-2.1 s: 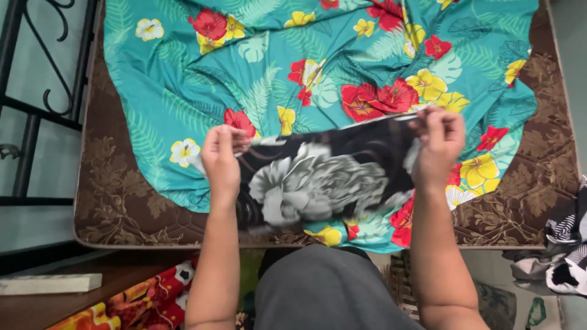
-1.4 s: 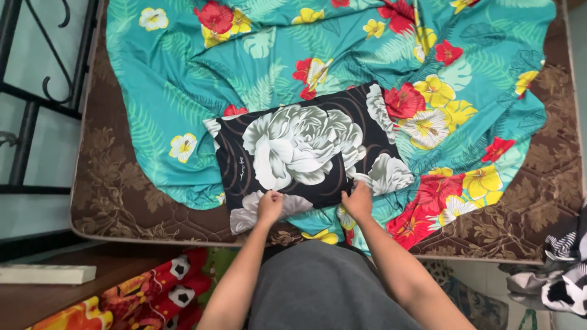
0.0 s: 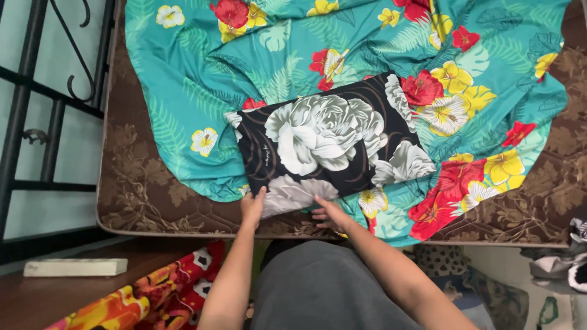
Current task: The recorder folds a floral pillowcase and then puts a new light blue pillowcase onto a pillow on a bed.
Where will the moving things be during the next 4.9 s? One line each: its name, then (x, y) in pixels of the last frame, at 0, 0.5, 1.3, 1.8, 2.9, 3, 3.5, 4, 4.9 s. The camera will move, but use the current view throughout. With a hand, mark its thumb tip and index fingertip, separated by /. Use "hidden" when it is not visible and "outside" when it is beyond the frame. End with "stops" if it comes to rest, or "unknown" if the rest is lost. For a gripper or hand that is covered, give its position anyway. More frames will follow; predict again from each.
black floral pillow: (326, 144) (327, 142) (329, 140) (314, 118) (314, 132) (318, 131) (401, 122) (341, 114) (327, 103)
left hand: (264, 187)/(261, 191) (276, 215)/(275, 217) (258, 172)/(256, 178) (235, 99)/(229, 105) (250, 151)/(236, 153) (250, 148)/(237, 147) (306, 139)/(308, 140) (298, 144)/(298, 147) (296, 126)/(293, 126)
right hand: (316, 196)/(316, 201) (300, 205)/(298, 206) (294, 209)/(297, 214) (276, 187)/(277, 191) (318, 162)/(315, 165) (326, 155)/(325, 156) (392, 111)/(400, 101) (337, 158)/(350, 154) (360, 146)/(356, 154)

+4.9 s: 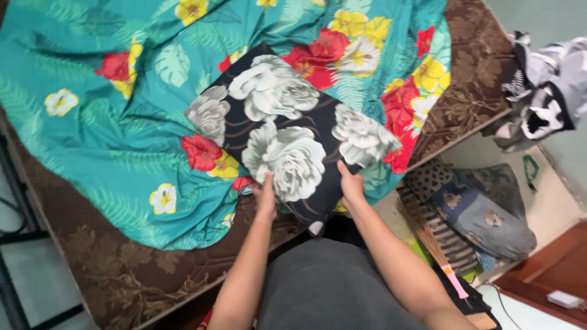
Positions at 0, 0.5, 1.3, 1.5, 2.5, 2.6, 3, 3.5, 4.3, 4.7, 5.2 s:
black floral pillow: (289, 138) (344, 143) (504, 267) (510, 292) outside outside outside outside stops
left hand: (269, 172)/(263, 171) (278, 140)/(294, 138) (585, 241)/(585, 236) outside outside outside outside outside outside outside outside
right hand: (340, 163)/(338, 170) (403, 161)/(398, 179) outside outside outside outside outside outside outside outside outside

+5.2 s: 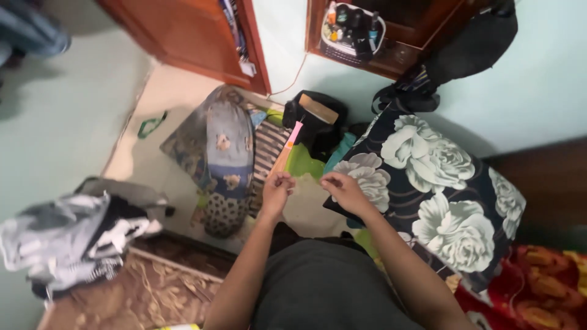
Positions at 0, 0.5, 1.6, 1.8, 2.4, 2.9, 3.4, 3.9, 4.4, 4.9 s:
light blue pillowcase: (341, 151) (341, 151) (341, 151) (341, 151) (368, 90) (341, 127) (355, 131) (344, 134) (334, 143) (322, 164)
long light blue pillowcase: hidden (403, 54) (403, 54) (403, 54) (403, 54) (403, 54) (403, 54) (375, 77) (352, 76) (337, 95)
left hand: (288, 180)/(289, 176) (272, 164)/(273, 162) (352, 119)/(353, 118) (357, 108)/(357, 108) (355, 111)/(354, 110) (349, 120)/(339, 119) (349, 122)/(346, 123) (341, 122)/(336, 123) (338, 127)/(332, 127) (323, 150)/(317, 145)
right hand: (324, 183)/(322, 182) (296, 177)/(297, 176) (364, 108)/(371, 96) (376, 86)/(389, 68) (368, 88)/(377, 80) (342, 121)/(340, 123) (372, 91)/(374, 93) (371, 102)/(371, 101) (350, 117)/(349, 117) (378, 88)/(369, 92)

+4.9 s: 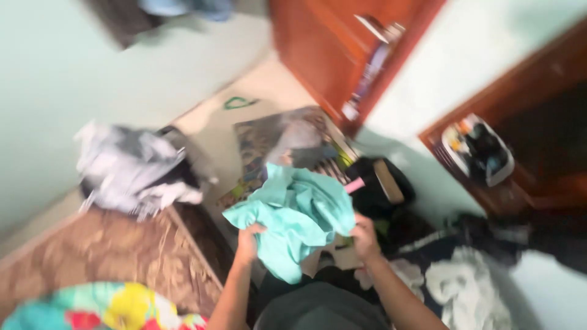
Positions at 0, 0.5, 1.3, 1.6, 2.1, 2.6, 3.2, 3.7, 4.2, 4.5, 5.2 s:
light blue pillowcase: (271, 229) (198, 282) (74, 326) outside stops
long light blue pillowcase: (307, 202) (201, 284) (31, 321) (85, 306) (85, 306) (85, 306) (101, 280) outside outside outside (81, 286)
left hand: (261, 228)/(263, 218) (133, 316)/(132, 284) outside outside outside outside outside outside outside outside outside
right hand: (352, 229)/(342, 224) (259, 300)/(238, 272) outside outside outside (90, 320)/(92, 317) (78, 277)/(82, 273) outside outside outside (52, 312)/(43, 312)

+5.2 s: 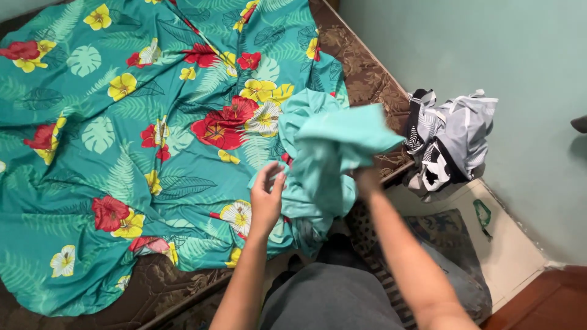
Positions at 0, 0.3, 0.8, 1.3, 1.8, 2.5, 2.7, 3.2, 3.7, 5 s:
light blue pillowcase: (303, 112) (303, 112) (303, 112) (338, 141) (355, 145) (315, 187) (303, 197) (302, 219) (274, 218) (290, 228)
long light blue pillowcase: (339, 151) (396, 135) (401, 156) stops
left hand: (282, 175)/(278, 161) (305, 193)/(297, 186) (319, 200)/(306, 205) (341, 191)/(336, 189) (347, 176)/(342, 175) (296, 187)/(266, 164) (304, 202)/(285, 174) (294, 236)/(271, 219) (199, 234)/(186, 226) (241, 227)/(225, 224)
right hand: (356, 159)/(350, 150) (427, 122)/(423, 114) (370, 172)/(376, 157) (368, 156)/(368, 158) (387, 156)/(377, 149) (345, 195)/(351, 175) (308, 242)/(304, 216) (330, 193)/(306, 184) (327, 200)/(295, 198) (297, 186)/(300, 168)

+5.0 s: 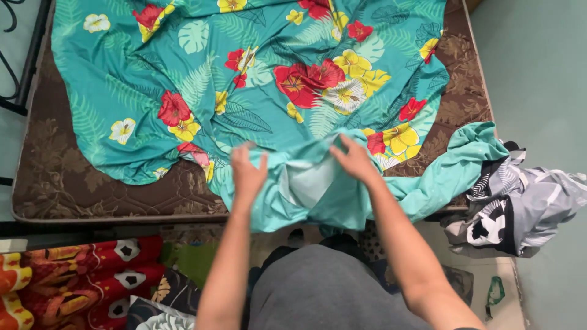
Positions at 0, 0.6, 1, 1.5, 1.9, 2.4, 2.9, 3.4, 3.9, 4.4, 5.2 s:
light blue pillowcase: (303, 186) (303, 170) stops
striped pillow: hidden hidden (382, 321) (382, 321) (382, 321) (382, 321) (382, 321) (382, 321) (382, 321) (382, 321) (398, 321)
left hand: (265, 154)/(253, 143) (324, 196)/(321, 188) (382, 230)/(381, 224) (434, 305)/(431, 297) outside outside outside outside outside/(409, 329) (406, 328)/(401, 328) (405, 327)/(408, 304)
right hand: (332, 146)/(343, 132) (352, 180)/(347, 176) (402, 244)/(399, 238) (449, 328)/(447, 320) outside outside outside outside outside outside (393, 328)/(391, 323)

